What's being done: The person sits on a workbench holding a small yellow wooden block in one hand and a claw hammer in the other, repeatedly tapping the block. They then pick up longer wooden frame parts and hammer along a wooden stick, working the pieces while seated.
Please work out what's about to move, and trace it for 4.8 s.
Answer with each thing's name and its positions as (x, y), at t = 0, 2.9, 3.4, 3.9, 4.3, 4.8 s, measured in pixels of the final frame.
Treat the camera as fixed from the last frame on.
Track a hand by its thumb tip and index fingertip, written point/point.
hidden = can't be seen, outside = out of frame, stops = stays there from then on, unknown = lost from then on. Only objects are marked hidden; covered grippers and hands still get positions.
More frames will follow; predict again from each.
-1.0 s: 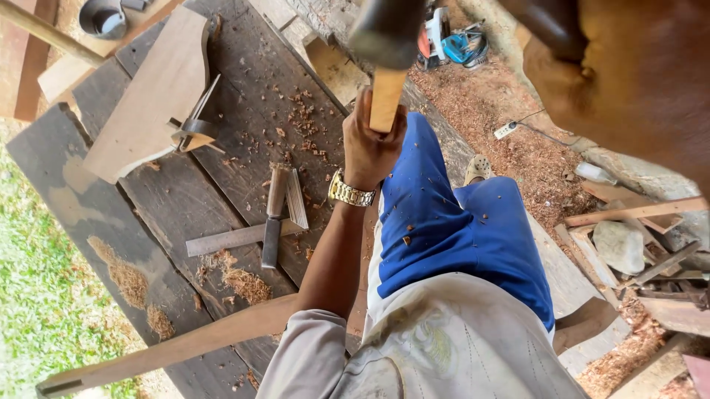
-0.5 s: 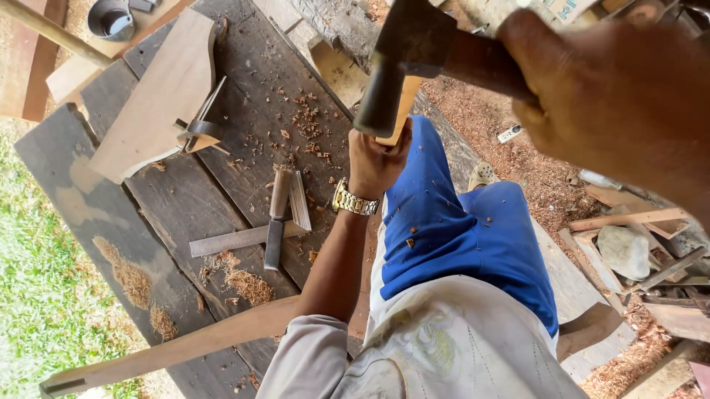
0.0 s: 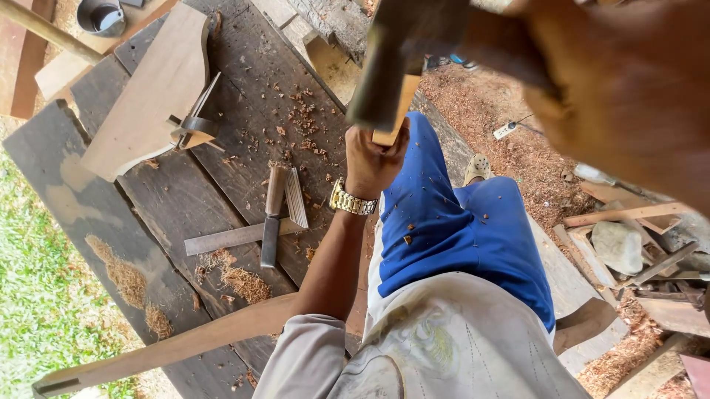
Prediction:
claw hammer: (488, 42) hidden hidden (686, 152) (611, 204) (565, 233)
straight wooden slat with tenon: (397, 120) (455, 202) (461, 166) (476, 145) (459, 130) (442, 133)
left hand: (410, 121)/(396, 112) (490, 194)/(491, 173) (362, 184)/(360, 167) (358, 213)/(367, 216) (352, 209)/(362, 212) (350, 205)/(358, 210)

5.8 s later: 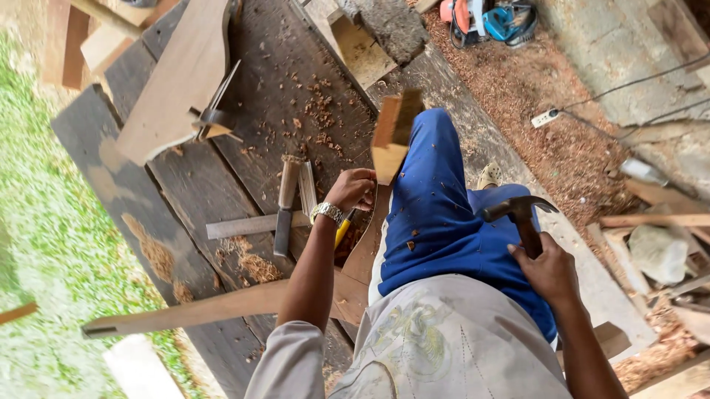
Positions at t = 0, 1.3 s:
straight wooden slat with tenon: (392, 144) (380, 154)
left hand: (372, 182)/(380, 177) (414, 150)/(405, 138)

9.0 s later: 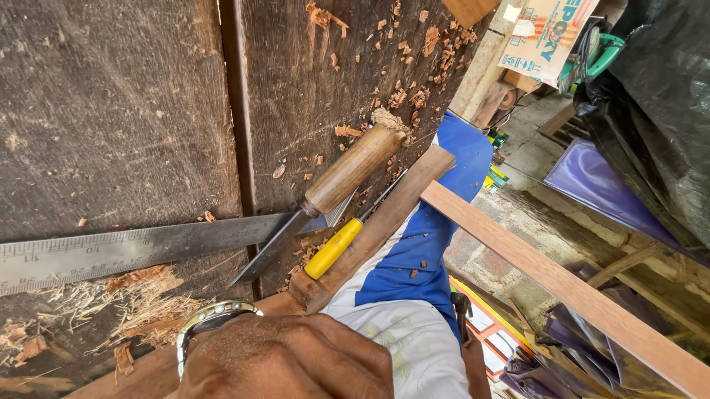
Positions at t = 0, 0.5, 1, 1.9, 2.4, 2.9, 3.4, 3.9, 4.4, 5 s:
claw hammer: hidden (446, 317) (464, 325) (441, 259) (436, 250) (434, 249) (428, 244) stops
straight wooden slat with tenon: (560, 283) (560, 283) (560, 283) (585, 259) (505, 235) (613, 147) (487, 234) (571, 195) (444, 293) (623, 155)
left hand: (309, 305)/(300, 335) outside (349, 311)/(420, 210) outside (605, 305)/(645, 308) (685, 264)/(696, 256) (644, 261)/(646, 240) outside/(693, 259) (594, 314)/(558, 306) (707, 270)/outside

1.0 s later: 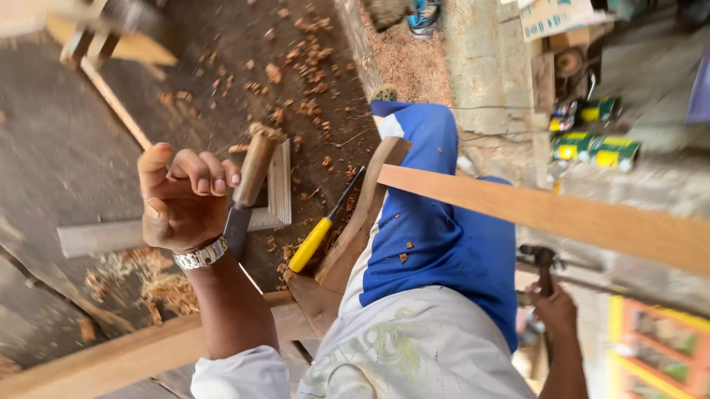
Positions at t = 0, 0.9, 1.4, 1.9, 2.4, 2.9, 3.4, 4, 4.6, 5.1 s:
claw hammer: (547, 288) (476, 223) (467, 215) (465, 216) (458, 213) (458, 212) (457, 214) (457, 217) (461, 213) (460, 206)
straight wooden slat with tenon: (532, 211) (476, 146) (400, 160) (469, 41) (381, 165) (450, 100) (350, 222) (502, 38) (460, 3) (443, 17)
left hand: (155, 208)/(162, 150) (617, 248)/(678, 142) (519, 178)/(540, 161) (583, 97)/(587, 83) (533, 117)/(524, 97) (572, 105)/(564, 89) (449, 184)/(447, 195) (626, 88)/(638, 73) (515, 39)/(515, 17) (494, 44)/(488, 48)
right hand: (528, 292)/(532, 288) (465, 228)/(474, 220) (458, 221)/(464, 217) (457, 222)/(462, 216) (451, 219)/(458, 212) (450, 217)/(455, 217) (449, 219)/(454, 215) (449, 224)/(455, 218) (452, 220)/(461, 219) (453, 213)/(462, 215)

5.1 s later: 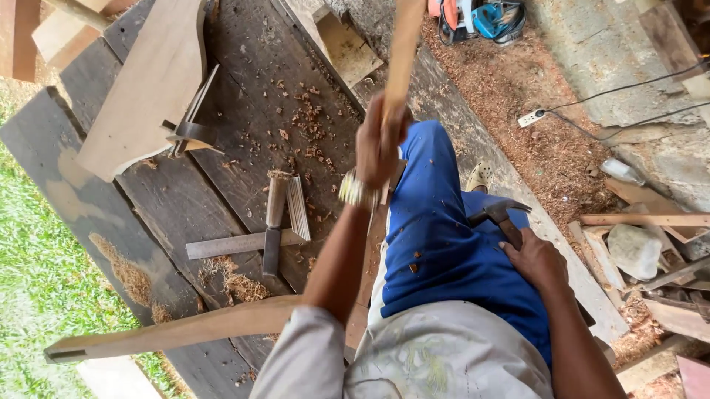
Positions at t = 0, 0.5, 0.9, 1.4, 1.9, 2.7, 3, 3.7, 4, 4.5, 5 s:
claw hammer: (513, 235) (508, 235) (509, 234) (509, 229) (506, 226) (512, 215) (511, 215) (515, 217) (537, 202) (561, 231) (434, 232)
straight wooden slat with tenon: (397, 78) (180, 237) (290, 255) (336, 285) (230, 202) (294, 204) (295, 202) (329, 144) (315, 157) (311, 209) (321, 183)
left hand: (393, 110)/(402, 108) (129, 256)/(157, 212) (278, 262)/(287, 232) (336, 293)/(328, 261) (256, 226)/(226, 187) (313, 184)/(306, 181) (314, 180)/(305, 179) (377, 137)/(373, 145) (374, 148)/(368, 144) (368, 178)/(353, 178) (375, 179)/(350, 155)
right hand: (500, 245)/(522, 244) (496, 245)/(515, 239) (497, 243)/(515, 240) (495, 239)/(513, 232) (494, 238)/(513, 233) (498, 226)/(520, 220) (497, 226)/(519, 218) (499, 227)/(521, 218) (517, 209)/(537, 207) (523, 244)/(551, 182) (466, 232)/(391, 166)

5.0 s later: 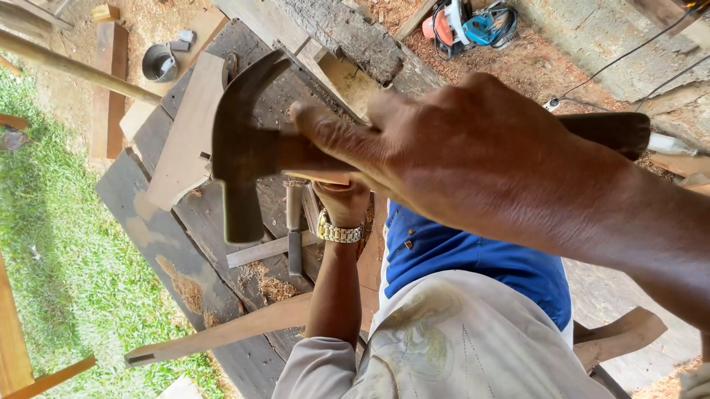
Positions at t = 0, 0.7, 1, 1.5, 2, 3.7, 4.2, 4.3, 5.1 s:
claw hammer: (355, 150) (341, 89) (367, 99) (369, 108) (370, 78) hidden hidden hidden (639, 222)
straight wooden slat with tenon: (319, 177) (330, 147) (338, 138) (346, 148) (359, 132) (637, 137) (600, 143) (600, 132) (539, 153)
left hand: (364, 168)/(341, 151) (365, 140)/(361, 150) (369, 137)/(365, 142) (371, 144)/(369, 153) (375, 141)/(368, 150) (476, 162)/(477, 135) (419, 174)/(410, 148) (416, 173)/(404, 147) (270, 264)/(285, 229)
right hand: (384, 151)/(308, 100) (383, 107)/(305, 13) (428, 95)/(356, 48) (398, 122)/(346, 61) (389, 117)/(312, 18) unknown

